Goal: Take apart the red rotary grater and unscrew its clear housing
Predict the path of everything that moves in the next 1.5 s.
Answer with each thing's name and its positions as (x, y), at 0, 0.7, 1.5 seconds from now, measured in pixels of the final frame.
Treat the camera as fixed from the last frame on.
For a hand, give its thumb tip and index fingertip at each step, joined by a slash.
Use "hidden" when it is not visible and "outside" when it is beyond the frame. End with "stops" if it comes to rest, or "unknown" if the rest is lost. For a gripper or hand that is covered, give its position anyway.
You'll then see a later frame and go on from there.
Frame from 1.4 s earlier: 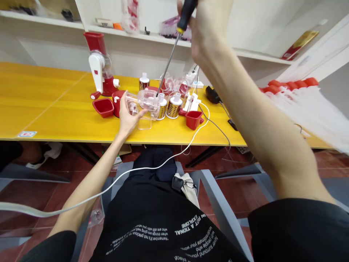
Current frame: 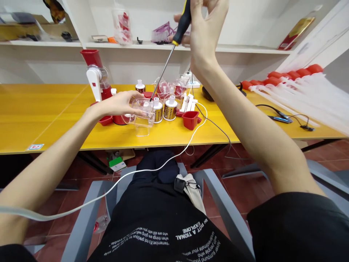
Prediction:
black and yellow screwdriver: (174, 46) (170, 46) (167, 40)
left hand: (144, 116)/(145, 99) (149, 106)/(141, 101) (143, 103)/(144, 94)

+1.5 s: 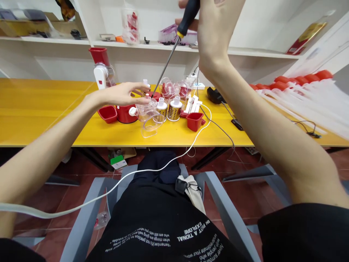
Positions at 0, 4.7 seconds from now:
black and yellow screwdriver: (178, 40) (167, 47)
left hand: (150, 102)/(150, 94) (155, 122)/(147, 110)
right hand: outside (172, 0)/outside

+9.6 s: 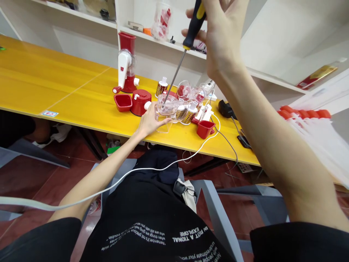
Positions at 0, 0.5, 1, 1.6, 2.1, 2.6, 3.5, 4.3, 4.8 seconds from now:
black and yellow screwdriver: (185, 50) (192, 43) (208, 46) (204, 46) (204, 48) (203, 49) (201, 46) stops

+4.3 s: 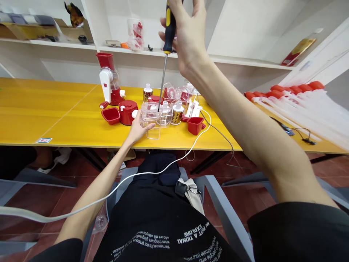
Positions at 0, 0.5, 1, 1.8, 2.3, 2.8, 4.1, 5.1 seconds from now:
black and yellow screwdriver: (166, 55) (166, 54) (168, 55) (167, 55) (166, 55) (174, 58) (180, 53) (186, 62)
clear plastic grater housing: (155, 116) (155, 115) (155, 115) (155, 115) (155, 115) (155, 115) (152, 118) (148, 123)
left hand: (156, 125)/(149, 110) (156, 125)/(149, 111) (156, 125)/(149, 111) (156, 125)/(148, 112) (156, 125)/(149, 112) (156, 126)/(148, 112) (156, 121)/(148, 102) (157, 126)/(154, 107)
right hand: outside outside outside outside outside (179, 14)/outside outside (201, 12)/outside

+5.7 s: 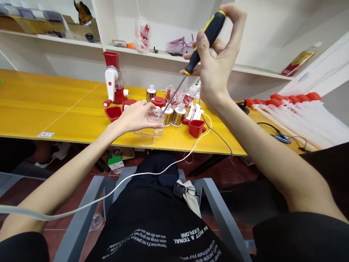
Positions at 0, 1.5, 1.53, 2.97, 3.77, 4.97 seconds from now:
black and yellow screwdriver: (187, 73) (201, 53) (197, 54) (172, 60) stops
left hand: (162, 127)/(154, 111) (157, 124)/(158, 107) (157, 124)/(158, 107) (159, 126)/(161, 103) (162, 129)/(154, 118) (163, 130)/(158, 120)
right hand: (197, 31)/(217, 16) outside outside (180, 6)/outside outside outside

